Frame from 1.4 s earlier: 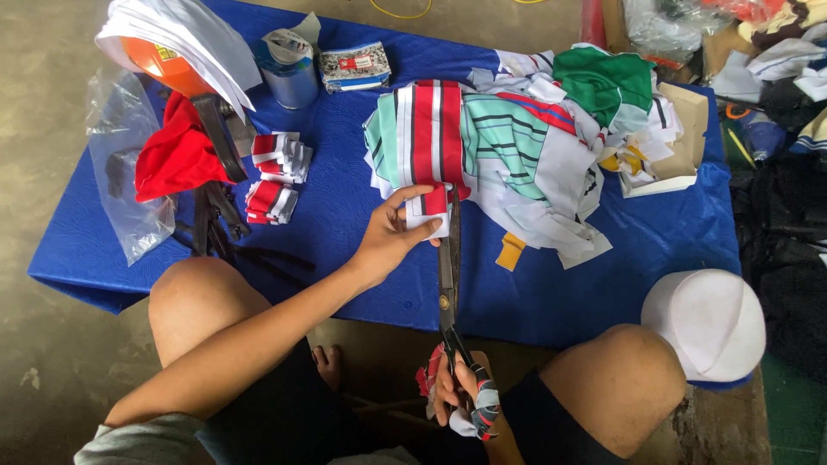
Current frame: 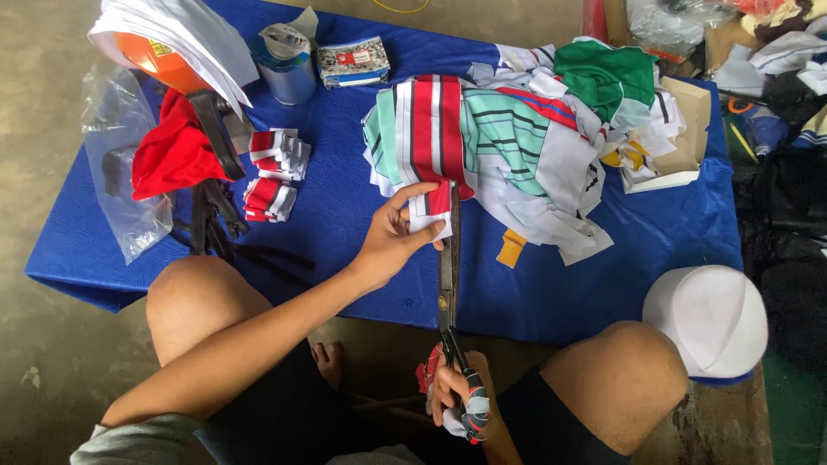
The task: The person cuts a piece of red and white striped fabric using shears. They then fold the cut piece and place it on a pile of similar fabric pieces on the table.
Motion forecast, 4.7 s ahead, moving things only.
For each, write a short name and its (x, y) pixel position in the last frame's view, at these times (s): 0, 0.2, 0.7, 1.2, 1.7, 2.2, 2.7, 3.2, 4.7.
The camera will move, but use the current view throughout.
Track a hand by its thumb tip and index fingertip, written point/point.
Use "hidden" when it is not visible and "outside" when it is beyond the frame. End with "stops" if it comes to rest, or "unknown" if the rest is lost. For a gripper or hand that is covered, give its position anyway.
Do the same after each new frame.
left hand: (443, 227)/(438, 186) (444, 230)/(439, 187) (446, 233)/(442, 187) (447, 234)/(444, 187) (448, 236)/(445, 188) (437, 213)/(443, 191) (433, 211)/(432, 186) (434, 218)/(445, 177) (440, 233)/(447, 177)
right hand: (449, 380)/(452, 398) (463, 378)/(445, 392) (484, 395)/(453, 395) (478, 392)/(465, 400) (452, 369)/(444, 393) (450, 371)/(445, 395) (448, 375)/(441, 393) (464, 391)/(445, 399) (457, 381)/(448, 397)

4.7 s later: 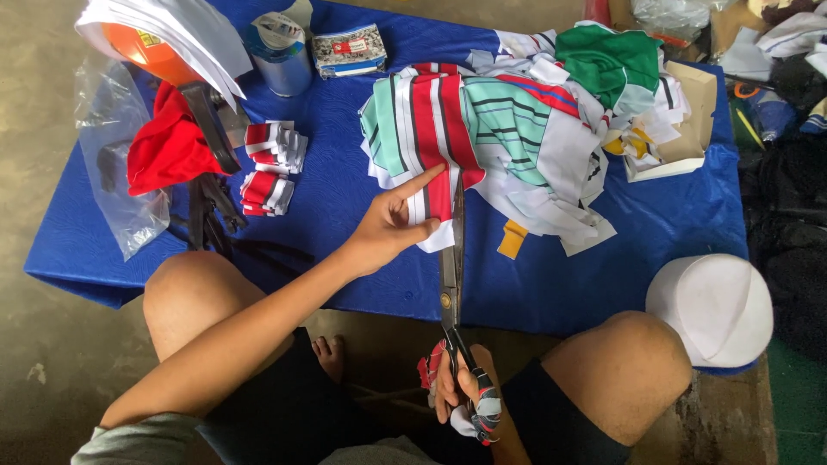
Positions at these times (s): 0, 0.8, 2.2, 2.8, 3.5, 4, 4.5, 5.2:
large shears with cloth-wrapped handles: (450, 305) (449, 306) (450, 308) (449, 307) (451, 306) (452, 305) (451, 304) (506, 250)
red and white striped fabric piece: (435, 191) (432, 191) (434, 193) (433, 194) (436, 198) (436, 199) (436, 199) (402, 140)
left hand: (439, 225)/(445, 168) (442, 222)/(445, 168) (444, 228)/(449, 169) (445, 230)/(449, 167) (446, 233)/(450, 161) (448, 234)/(450, 162) (448, 235)/(449, 161) (384, 165)/(392, 141)
right hand: (457, 373)/(448, 390) (466, 390)/(449, 393) (478, 398)/(454, 400) (437, 362)/(452, 395) (475, 395)/(451, 393) (477, 392)/(455, 398) (446, 379)/(453, 397) (484, 309)/(497, 328)

